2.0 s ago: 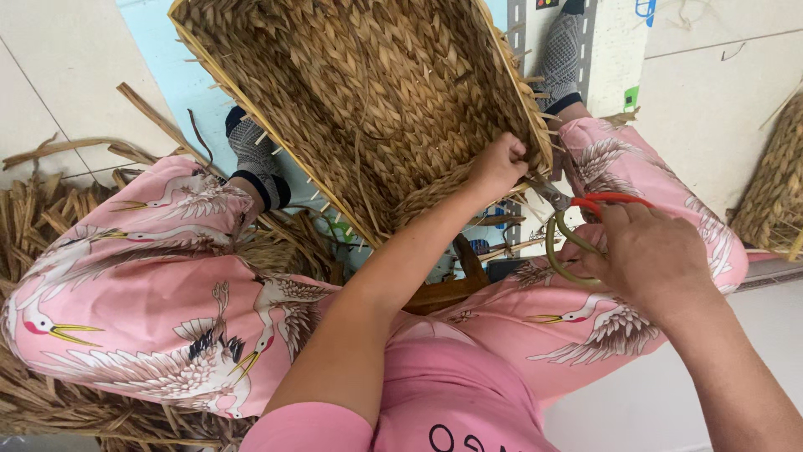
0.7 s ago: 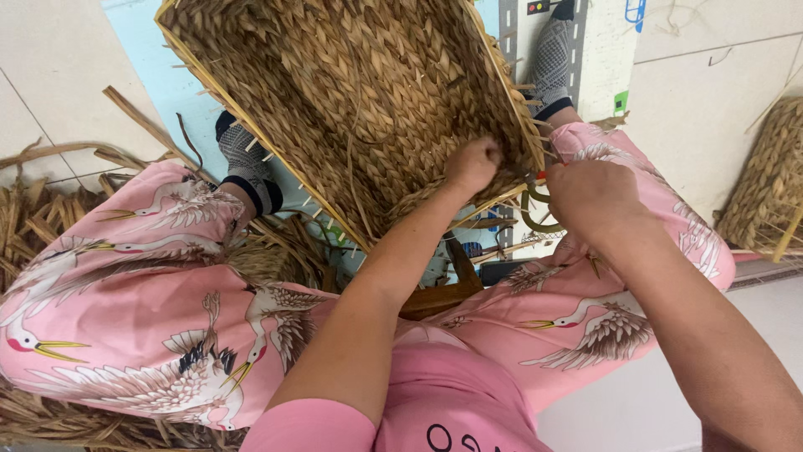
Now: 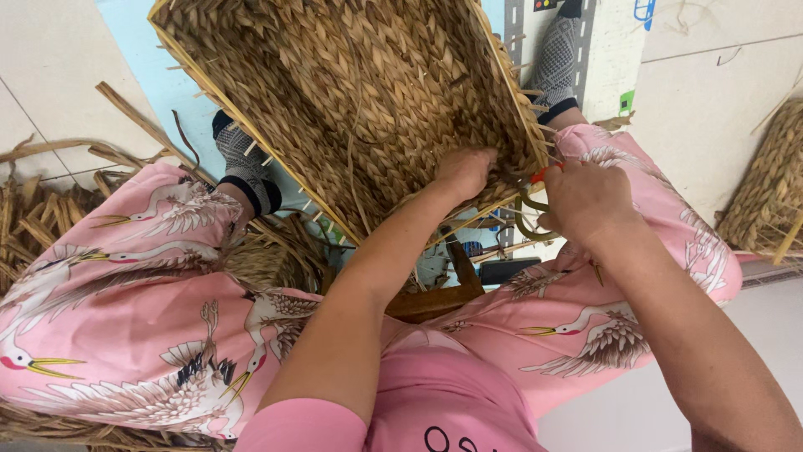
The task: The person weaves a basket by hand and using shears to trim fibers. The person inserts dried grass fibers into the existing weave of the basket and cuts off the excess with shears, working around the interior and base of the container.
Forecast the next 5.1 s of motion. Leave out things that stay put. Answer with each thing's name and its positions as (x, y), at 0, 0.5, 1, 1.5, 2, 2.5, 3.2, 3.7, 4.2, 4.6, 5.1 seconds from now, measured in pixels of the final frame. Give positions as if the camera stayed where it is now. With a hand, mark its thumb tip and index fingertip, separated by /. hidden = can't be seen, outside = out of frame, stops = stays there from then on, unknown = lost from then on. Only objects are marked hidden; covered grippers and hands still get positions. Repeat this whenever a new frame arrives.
woven rectangular basket: (354, 95) (348, 95) (352, 94) (357, 93) (372, 98) (405, 101) (405, 101) (408, 98) (409, 99) (407, 101) (404, 107)
red and green handled shears: (529, 191) (536, 192) (528, 195) (519, 197) (518, 179) (475, 225) (455, 233) (471, 239) (463, 236) (458, 236) (447, 230)
left hand: (480, 169)/(489, 164) (486, 166)/(494, 154) (487, 160)/(479, 147) (484, 164)/(480, 150) (434, 171)/(434, 148) (416, 196)/(411, 202) (414, 195)/(411, 200) (433, 201)/(432, 205) (428, 203)/(420, 201) (418, 197)/(412, 202) (402, 201)/(403, 206)
right hand: (541, 220)/(559, 185) (543, 229)/(566, 189) (540, 230)/(561, 186) (536, 211)/(556, 189) (538, 213)/(547, 178) (483, 255)/(503, 210) (476, 249)/(483, 229) (484, 277)/(501, 225) (476, 272)/(493, 227) (477, 255)/(488, 235) (460, 259)/(470, 219)

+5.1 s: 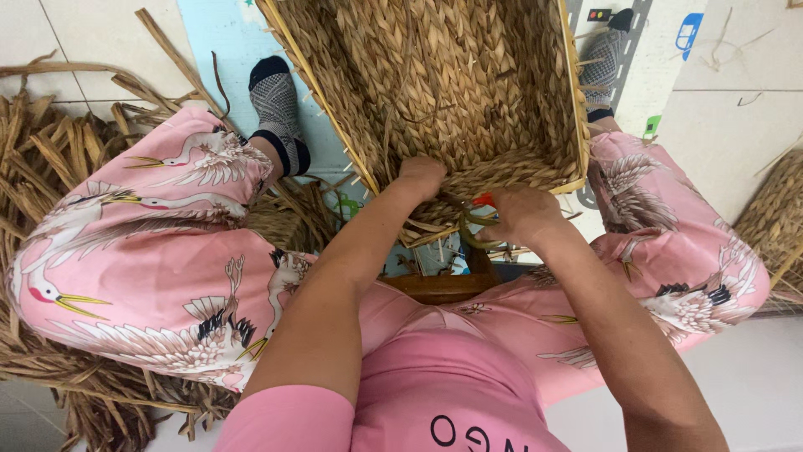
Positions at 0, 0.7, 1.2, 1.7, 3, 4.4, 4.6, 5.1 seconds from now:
woven rectangular basket: (437, 90) (419, 92) (424, 94) (428, 94) (426, 91) (457, 82) (455, 86) (460, 89)
red and green handled shears: (472, 211) (465, 208) (455, 206) (448, 207) (456, 203) (487, 244) (478, 246) (492, 248)
left hand: (419, 183)/(418, 188) (408, 195)/(408, 196) (401, 199)/(402, 196) (409, 191)/(406, 196) (408, 194)/(410, 187) (428, 211)/(413, 207) (426, 214)/(414, 210) (425, 191)/(422, 187)
right hand: (482, 240)/(495, 204) (476, 237)/(492, 203) (466, 234)/(480, 197) (461, 234)/(471, 203) (458, 230)/(473, 197) (507, 288)/(521, 237) (501, 288)/(513, 236) (515, 272)/(519, 242)

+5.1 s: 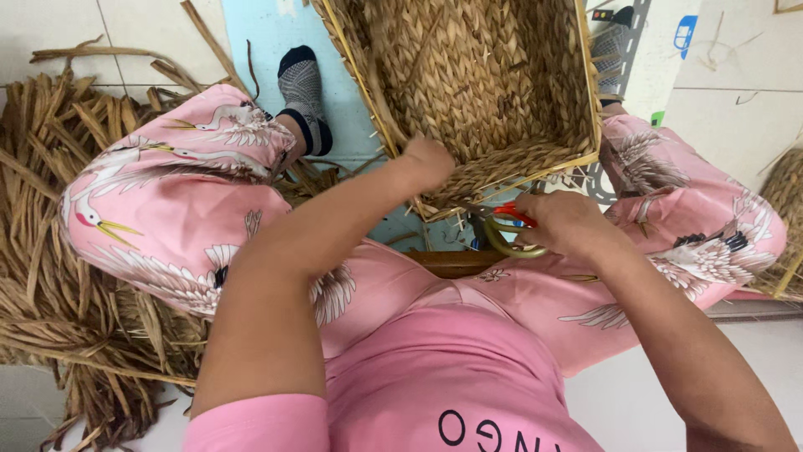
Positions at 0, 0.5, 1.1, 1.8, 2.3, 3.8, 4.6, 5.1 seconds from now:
woven rectangular basket: (464, 82) (462, 76) (451, 57) (424, 94) (420, 97) (406, 121) (415, 124) (428, 116)
red and green handled shears: (497, 220) (495, 194) (593, 94) (611, 224) (586, 225) (528, 183) (530, 179) (501, 180)
flat dried grass strand: (391, 123) (145, 40) hidden hidden hidden hidden hidden hidden
left hand: (432, 178)/(429, 175) (270, 65)/(271, 37) (379, 148)/(393, 128) (537, 180)/(559, 165) (530, 173)/(515, 173) (498, 177)/(505, 169) (492, 179)/(507, 170) (398, 176)/(396, 182)
right hand: (520, 240)/(522, 214) (503, 225)/(509, 210) (579, 139)/(588, 125) (619, 252)/(631, 215) (609, 258)/(616, 225) (513, 207)/(541, 193) (536, 196)/(535, 197) (506, 208)/(531, 177)

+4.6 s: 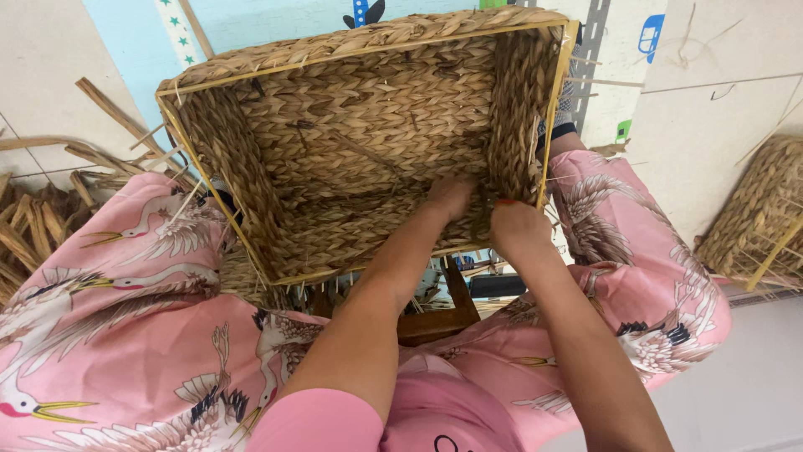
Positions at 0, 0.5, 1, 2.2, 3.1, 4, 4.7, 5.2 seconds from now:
woven rectangular basket: (370, 144) (386, 130) (405, 128) (408, 138) (413, 128) (406, 124) (404, 121) (399, 123)
red and green handled shears: (497, 206) (463, 217) (432, 225) (417, 221) (417, 230) (434, 239) (441, 234) (429, 236)
left hand: (459, 197)/(475, 184) (361, 197)/(361, 202) (350, 187)/(354, 188) (374, 199)/(376, 189) (370, 194)/(375, 188) (362, 205)/(362, 209) (362, 198)/(363, 195) (357, 183)/(361, 174)
right hand: (504, 226)/(503, 224) (470, 250)/(495, 209) (438, 257)/(456, 212) (426, 239)/(432, 221) (433, 244)/(434, 213) (444, 262)/(457, 227) (452, 256)/(465, 219) (443, 253)/(449, 226)

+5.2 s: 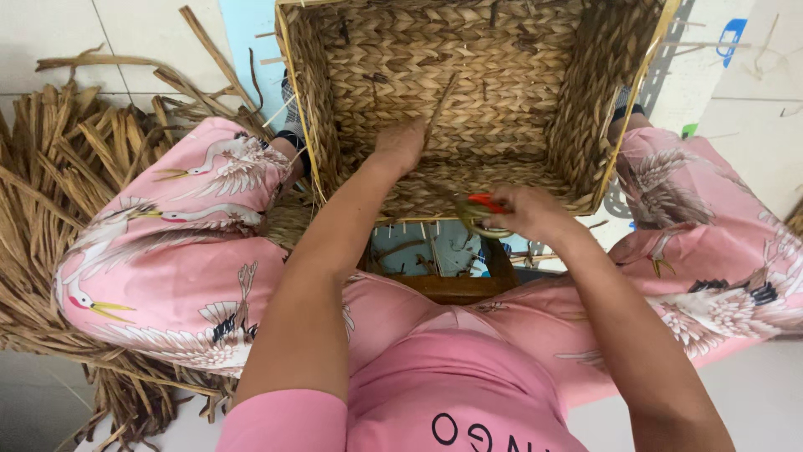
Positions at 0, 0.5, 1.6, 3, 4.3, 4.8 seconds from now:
woven rectangular basket: (462, 98) (460, 109) (469, 108) (480, 95) (473, 104) (475, 108)
red and green handled shears: (477, 210) (497, 206) (492, 208) (480, 219) (428, 200) (454, 195)
left hand: (410, 155)/(415, 147) (435, 180)/(444, 176) (447, 183)/(449, 185) (374, 276)/(381, 268) (381, 173)/(380, 180) (394, 174)/(402, 156)
right hand: (489, 227)/(496, 203) (503, 227)/(522, 197) (499, 227)/(516, 196) (491, 248)/(509, 209) (439, 218)/(448, 190) (458, 217)/(477, 183)

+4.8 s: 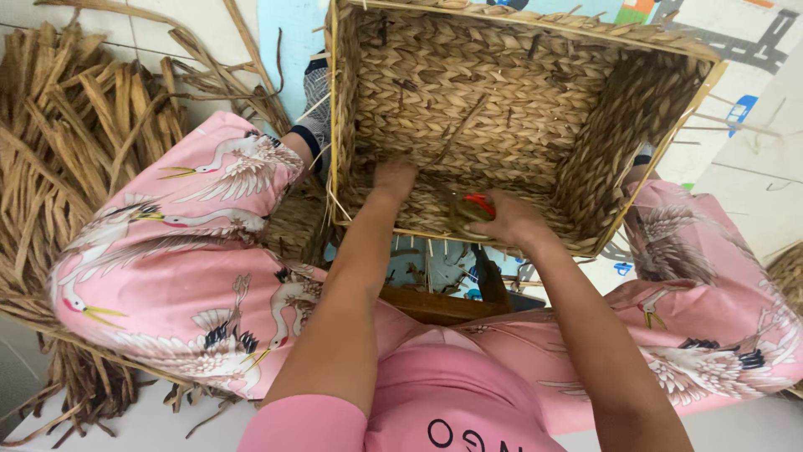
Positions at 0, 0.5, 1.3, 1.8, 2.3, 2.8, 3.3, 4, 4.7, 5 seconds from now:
woven rectangular basket: (502, 123) (492, 123) (506, 112) (508, 114) (516, 112) (516, 112) (516, 112) (452, 62) (482, 22) outside
red and green handled shears: (467, 207) (448, 206) (493, 239) (485, 247) (484, 239) (488, 219) (503, 213) (553, 218) (563, 221) (555, 219)
left hand: (404, 174)/(415, 157) (399, 178)/(402, 168) (407, 206)/(412, 202) (409, 197)/(414, 201) (405, 138)/(409, 135) (390, 136)/(397, 128) (326, 116)/(317, 109) outside (512, 224)/(508, 221) (477, 78)/(463, 88)
right hand: (469, 230)/(490, 198) (449, 228)/(470, 198) (505, 272)/(521, 233) (495, 281)/(503, 240) (497, 266)/(505, 236) (493, 249)/(513, 216) (510, 247)/(531, 213) (554, 256)/(569, 226) (576, 253)/(584, 228) (566, 253)/(578, 228)

